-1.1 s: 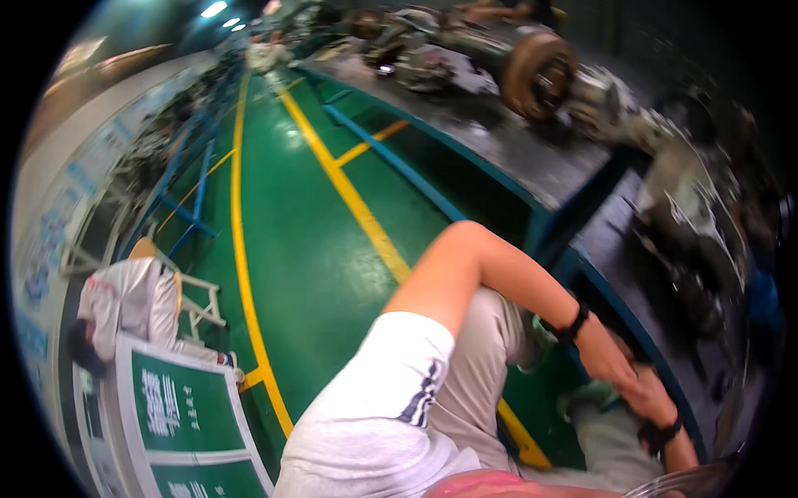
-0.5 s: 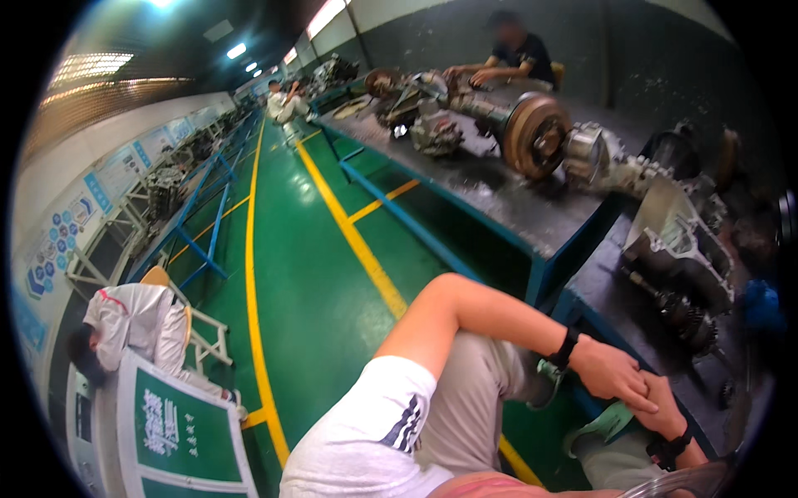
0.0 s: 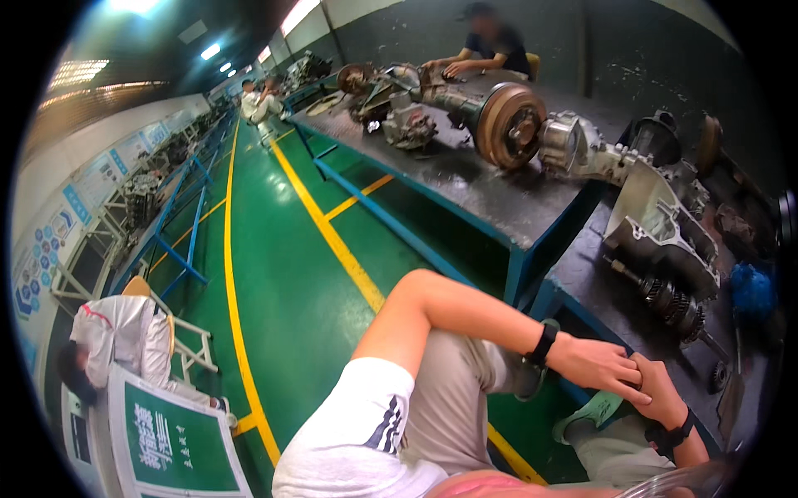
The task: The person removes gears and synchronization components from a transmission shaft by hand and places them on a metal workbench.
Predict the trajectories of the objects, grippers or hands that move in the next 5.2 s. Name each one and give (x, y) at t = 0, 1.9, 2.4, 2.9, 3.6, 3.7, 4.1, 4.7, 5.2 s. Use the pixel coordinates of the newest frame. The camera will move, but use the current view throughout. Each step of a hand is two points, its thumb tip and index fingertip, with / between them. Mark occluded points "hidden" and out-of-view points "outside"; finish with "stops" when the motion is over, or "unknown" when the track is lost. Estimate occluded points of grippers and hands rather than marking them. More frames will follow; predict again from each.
left hand: (613, 387)/(645, 401) (572, 292)/(594, 264) (586, 289)/(609, 257) (616, 277)/(640, 242) (636, 328)/(669, 292) (636, 323)/(668, 286) unknown

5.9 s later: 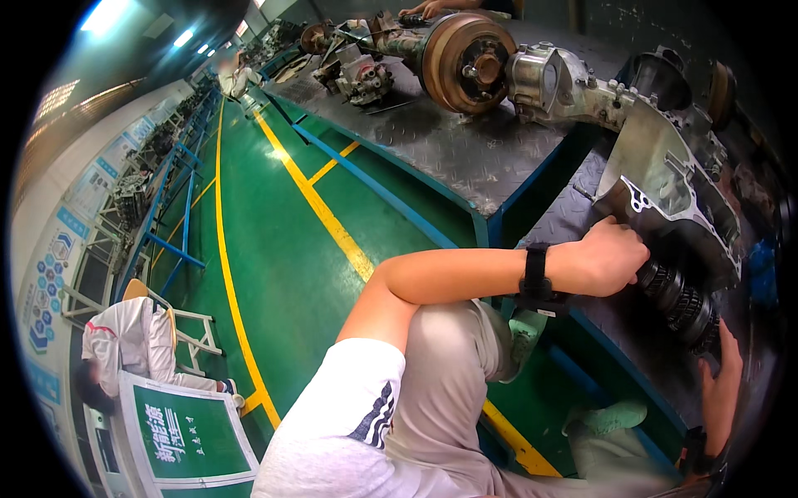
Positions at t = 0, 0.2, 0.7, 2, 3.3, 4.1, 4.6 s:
left hand: (625, 284)/(625, 268) (619, 285)/(623, 268) (616, 285)/(626, 261) (631, 288)/(638, 262) (617, 261)/(616, 246) (622, 264)/(621, 251) (581, 249)/(589, 226)
right hand: (705, 370)/(722, 321) (705, 373)/(721, 326) (689, 368)/(710, 340) (694, 354)/(709, 334) (715, 382)/(720, 364) (711, 376)/(719, 362) (703, 372)/(713, 365)

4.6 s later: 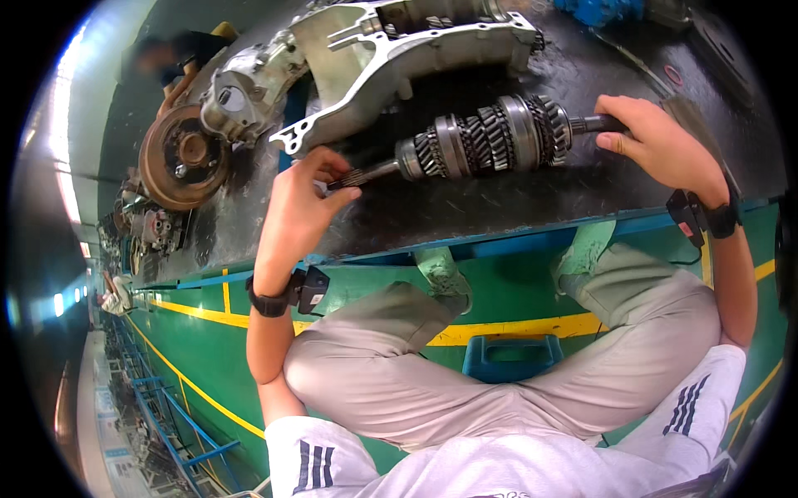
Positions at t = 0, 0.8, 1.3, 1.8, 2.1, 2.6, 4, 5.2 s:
steel transmission shaft with gears: (486, 139) (506, 130) (484, 126) (512, 122) (484, 140) stops
left hand: (352, 195)/(341, 172) (373, 179)/(359, 159) (386, 164)/(380, 153) (387, 167)/(378, 150) (354, 182)/(350, 174) (347, 162)/(353, 186) (337, 185)/(332, 171) (361, 195)/(348, 164)
right hand: (602, 144)/(609, 125) (625, 137)/(617, 101) unknown

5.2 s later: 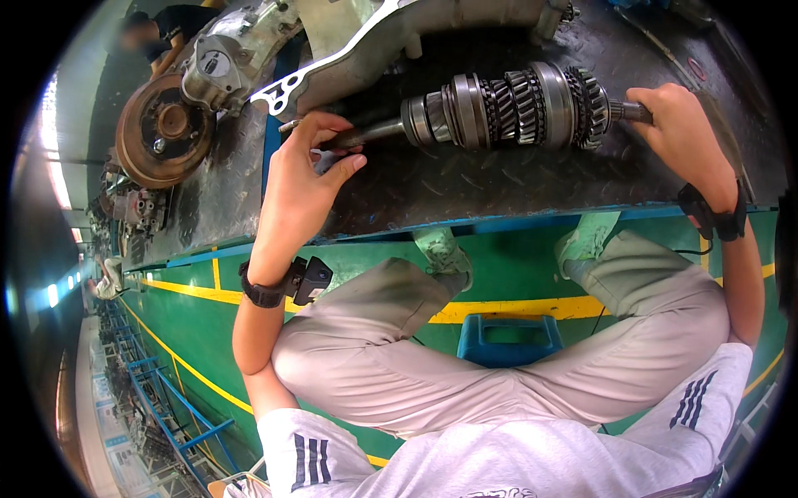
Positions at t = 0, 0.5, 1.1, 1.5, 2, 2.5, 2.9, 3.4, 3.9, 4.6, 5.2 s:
steel transmission shaft with gears: (506, 110) (507, 110) (510, 122) (513, 122) (514, 129) (514, 122) (509, 109) (507, 110) (517, 109) stops
left hand: (360, 165)/(345, 129) (356, 157)/(347, 120) (358, 149)/(345, 128) (359, 171)/(347, 143) (356, 186)/(346, 155) (358, 174)/(347, 143) (347, 164)/(343, 134) (342, 152)/(338, 129) (352, 153)/(347, 125) (365, 171)/(359, 128) (340, 131)/(342, 116)

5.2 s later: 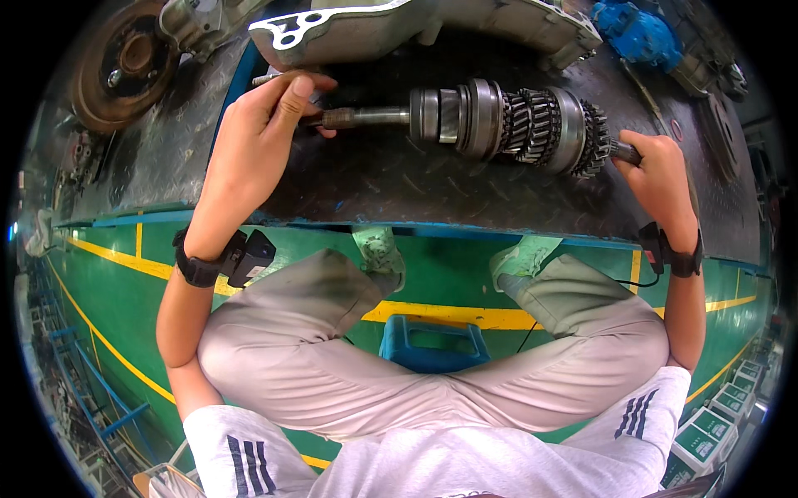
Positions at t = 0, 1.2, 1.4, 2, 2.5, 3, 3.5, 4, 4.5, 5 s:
steel transmission shaft with gears: (514, 124) (500, 115) (494, 114) (500, 117) (495, 116) (495, 123) (495, 118) stops
left hand: (323, 100)/(327, 85) (325, 131)/(325, 97) (293, 92)/(305, 112) (331, 126)/(329, 99) (332, 134)/(329, 98) (323, 91)/(331, 87) (339, 135)/(336, 98) (332, 136)/(336, 99) (322, 118)/(318, 87) (321, 135)/(321, 94)
right hand: (615, 157)/(625, 149) (606, 149)/(609, 145) (603, 146)/(606, 138) (608, 152)/(614, 145) (606, 151)/(608, 142) (611, 152)/(617, 145) (609, 149)/(611, 138) (608, 152)/(612, 139) (606, 153)/(613, 148) (607, 152)/(614, 148)

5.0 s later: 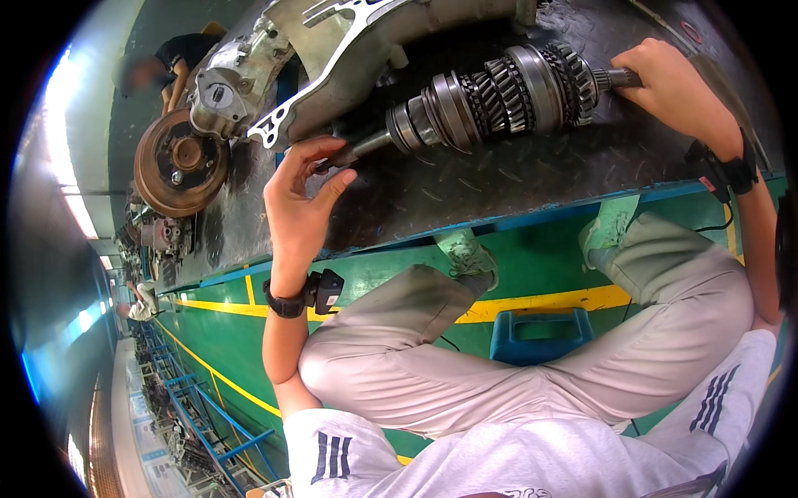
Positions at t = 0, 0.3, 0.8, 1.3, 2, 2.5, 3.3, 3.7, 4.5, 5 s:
steel transmission shaft with gears: (493, 100) (490, 98) (487, 106) (487, 101) (510, 93) (455, 99) (453, 78) (477, 98) (465, 120) (460, 119)
left hand: (351, 176)/(337, 144) (352, 172)/(334, 141) (366, 171)/(344, 142) (353, 173)/(339, 145) (350, 154)/(342, 125) (315, 159)/(304, 143) (237, 179)/(235, 167) (272, 181)/(269, 169) (338, 179)/(331, 170) (350, 186)/(331, 145)
right hand: (624, 86)/(631, 78) (623, 87)/(630, 79) (625, 88)/(623, 75) (624, 88)/(624, 76) (630, 97)/(633, 84) (591, 92)/(593, 78) (600, 79)/(597, 63) (630, 106)/(634, 87) (580, 106)/(584, 90) (593, 135)/(555, 64)

